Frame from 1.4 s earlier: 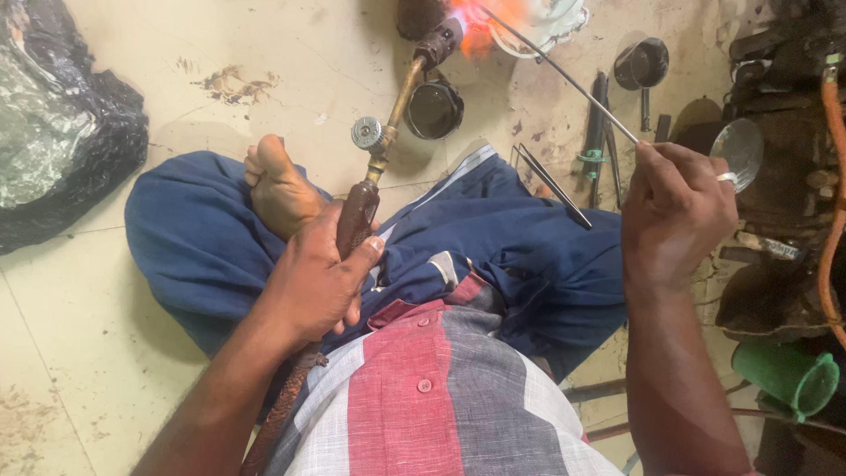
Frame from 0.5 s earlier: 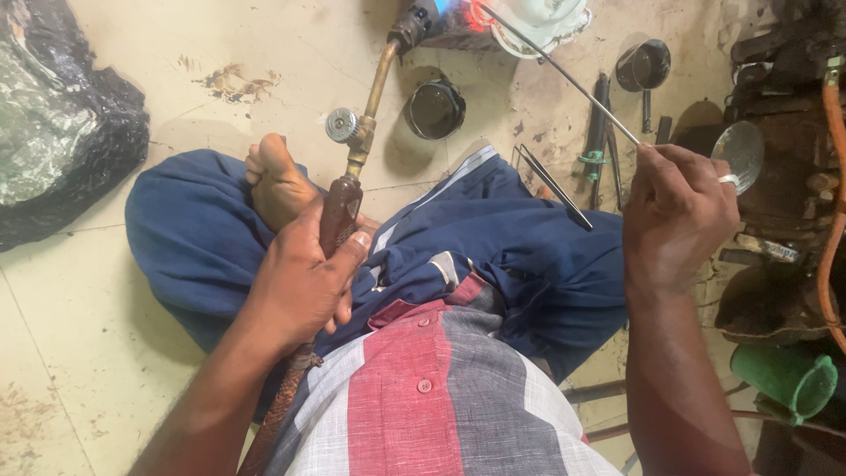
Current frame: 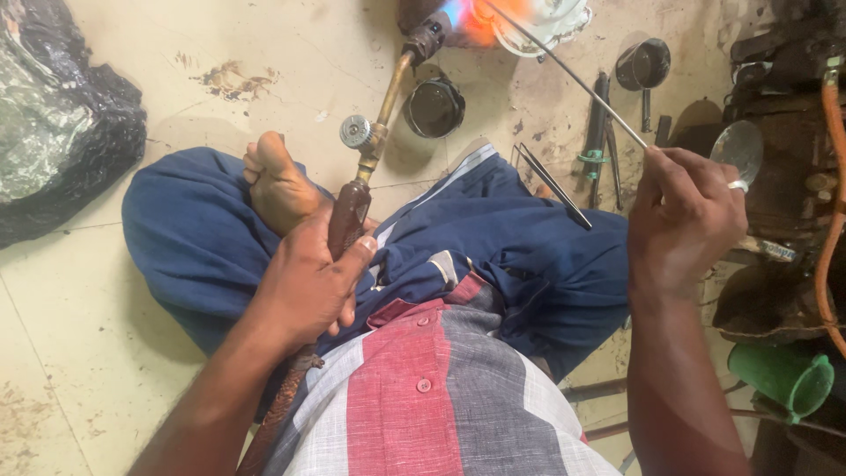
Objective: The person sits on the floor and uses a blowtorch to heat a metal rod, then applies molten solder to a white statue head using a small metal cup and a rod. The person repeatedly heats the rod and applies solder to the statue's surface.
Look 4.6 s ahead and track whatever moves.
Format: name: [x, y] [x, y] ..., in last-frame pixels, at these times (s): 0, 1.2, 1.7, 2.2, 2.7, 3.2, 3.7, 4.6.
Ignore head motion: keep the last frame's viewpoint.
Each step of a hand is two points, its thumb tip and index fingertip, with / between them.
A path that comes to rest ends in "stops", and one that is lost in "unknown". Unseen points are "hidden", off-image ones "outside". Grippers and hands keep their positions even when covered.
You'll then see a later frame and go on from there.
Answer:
brass blowtorch with brown handle: [371, 151] [375, 155] [379, 160] [375, 154] [375, 153] [378, 160] [399, 187] [387, 180]
long thin metal rod: [575, 79] [565, 98] [564, 100] [556, 118] [545, 128] stops
left hand: [373, 238]/[367, 234] [374, 244]/[372, 235] [375, 247]/[369, 242] [373, 244]/[371, 237] [374, 245]/[372, 238] [375, 249]/[370, 243] [394, 268]/[379, 259] [384, 262]/[375, 249]
right hand: [660, 170]/[651, 161] [647, 179]/[638, 176] [645, 183]/[636, 179] [613, 193]/[615, 185] [591, 204]/[595, 193] stops

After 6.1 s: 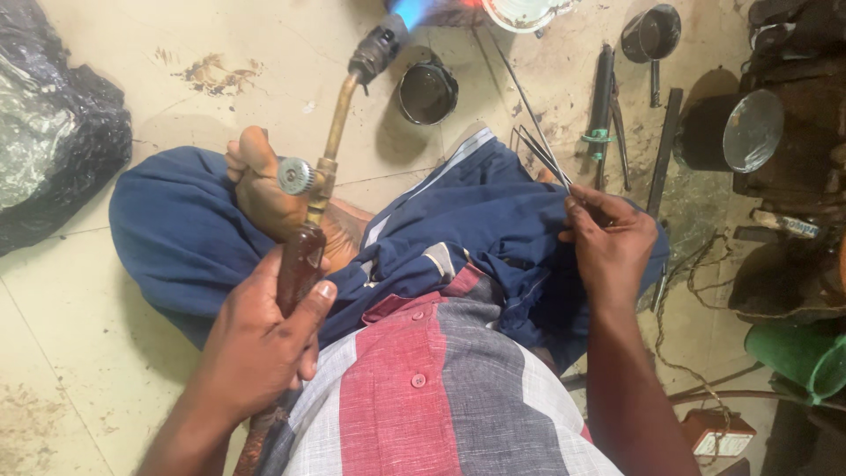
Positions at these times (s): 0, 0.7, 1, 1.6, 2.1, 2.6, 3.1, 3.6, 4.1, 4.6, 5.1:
brass blowtorch with brown handle: [321, 189] [344, 207] [344, 208] [326, 197] [302, 185] stops
left hand: [336, 282]/[328, 263] [353, 292]/[347, 273] [354, 291]/[348, 274] [338, 299]/[332, 277] [318, 299]/[317, 280] stops

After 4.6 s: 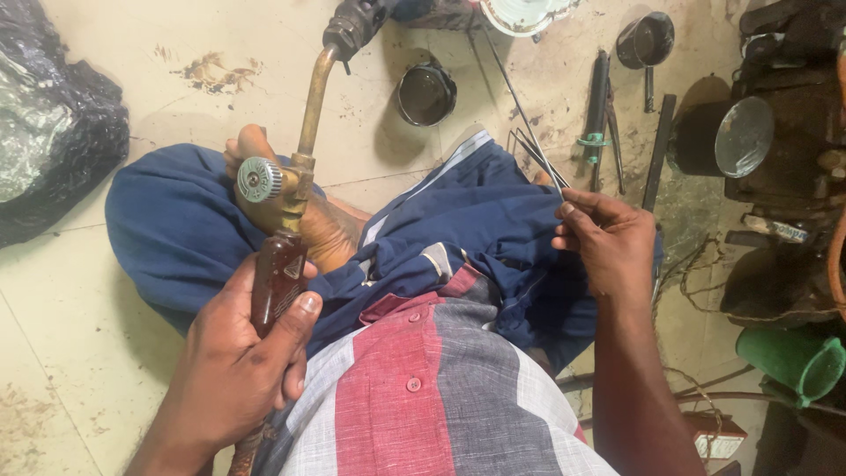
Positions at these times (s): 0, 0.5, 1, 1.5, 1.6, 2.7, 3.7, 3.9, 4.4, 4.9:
brass blowtorch with brown handle: [296, 190] [301, 188] [303, 189] [365, 215] [356, 198] [343, 163] [349, 168] [365, 168] [363, 163] [361, 160]
long thin metal rod: [524, 119] [525, 121] [528, 154] [500, 239] stops
steel tweezers: [546, 165] [546, 165] [546, 165] [546, 166] [557, 171] [486, 36] stops
left hand: [314, 299]/[313, 280] [318, 298]/[316, 278] [321, 298]/[319, 280] [371, 298]/[359, 274] [366, 281]/[352, 267] [354, 259]/[351, 240] [357, 262]/[356, 241] [370, 259]/[364, 249] [369, 255]/[365, 245] [368, 251]/[364, 242]
right hand: [566, 205]/[565, 189] [565, 205]/[563, 191] [553, 245]/[552, 227] [557, 186]/[565, 174] [568, 181]/[572, 176] [501, 77]/[503, 69] [499, 79]/[499, 79] [498, 80]/[498, 80] [497, 80]/[497, 87] [496, 83]/[496, 79]

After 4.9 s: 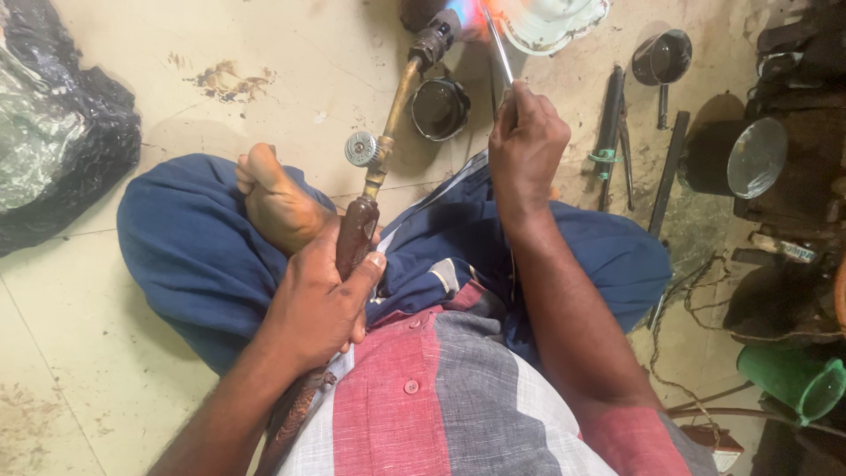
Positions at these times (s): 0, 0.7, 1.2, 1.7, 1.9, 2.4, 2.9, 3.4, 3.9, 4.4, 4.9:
brass blowtorch with brown handle: [377, 167] [347, 165] [390, 175] [391, 172] [389, 173] [392, 172] [395, 168] [393, 167] [389, 170] [383, 168] [379, 168]
steel tweezers: [501, 52] [535, 78] [538, 95] [528, 73] [519, 61] [515, 58] [530, 85] [515, 59] [514, 60] [513, 57] [536, 61]
left hand: [380, 256]/[377, 246] [364, 262]/[359, 250] [389, 263]/[380, 249] [390, 264]/[380, 251] [390, 262]/[381, 251] [392, 263]/[385, 245] [394, 259]/[385, 247] [395, 261]/[384, 251] [392, 262]/[380, 259] [389, 257]/[378, 255] [389, 258]/[379, 244]
right hand: [511, 93]/[511, 89] [543, 137]/[548, 123] [540, 152]/[545, 163] [528, 132]/[538, 146] [520, 107]/[530, 123] [513, 100]/[523, 116] [518, 153]/[530, 152] [507, 109]/[522, 113] [506, 105]/[520, 106] [504, 105]/[516, 107] [530, 117]/[536, 132]

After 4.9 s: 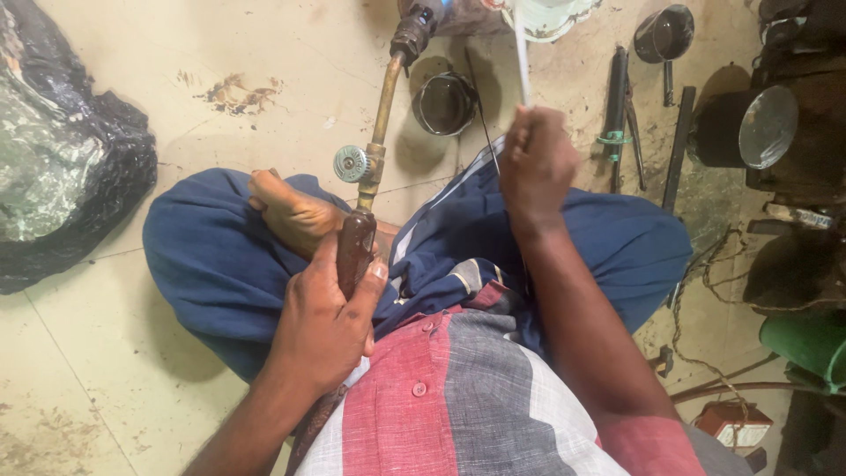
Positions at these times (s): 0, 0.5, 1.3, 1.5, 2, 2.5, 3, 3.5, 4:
brass blowtorch with brown handle: [369, 176] [369, 184] [381, 198] [384, 210] [372, 183] [378, 182] stops
long thin metal rod: [494, 159] [494, 159] [494, 159] [494, 159] [507, 152] [583, 130] [549, 95] stops
steel tweezers: [522, 56] [601, 113] [611, 100] [604, 105] [568, 123] stops
left hand: [384, 264]/[374, 250] [388, 270]/[378, 260] [393, 284]/[379, 270] [393, 292]/[381, 270] [380, 268]/[373, 259] [378, 269]/[373, 259] [378, 265]/[370, 256] [383, 262]/[371, 260] [379, 266]/[369, 262]
right hand: [521, 112]/[528, 126] [620, 137]/[636, 133] [624, 135]/[641, 118] [611, 161]/[632, 125] [513, 191]/[524, 159] [630, 191]/[632, 175] [606, 155]/[597, 143] [606, 156]/[595, 145] [612, 156]/[603, 147]

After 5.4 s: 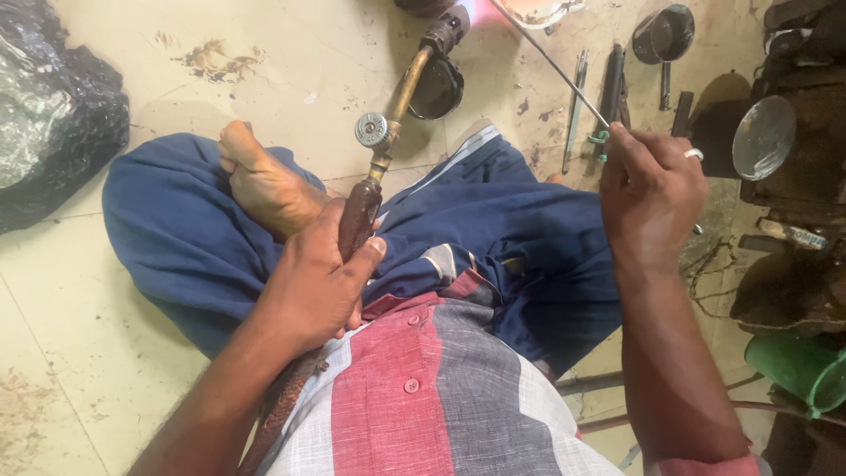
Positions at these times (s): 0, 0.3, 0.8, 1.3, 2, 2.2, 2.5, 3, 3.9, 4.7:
brass blowtorch with brown handle: [382, 149] [383, 151] [385, 148] [382, 149] [382, 149] [377, 148] [361, 145] [370, 147] [375, 149] [377, 151]

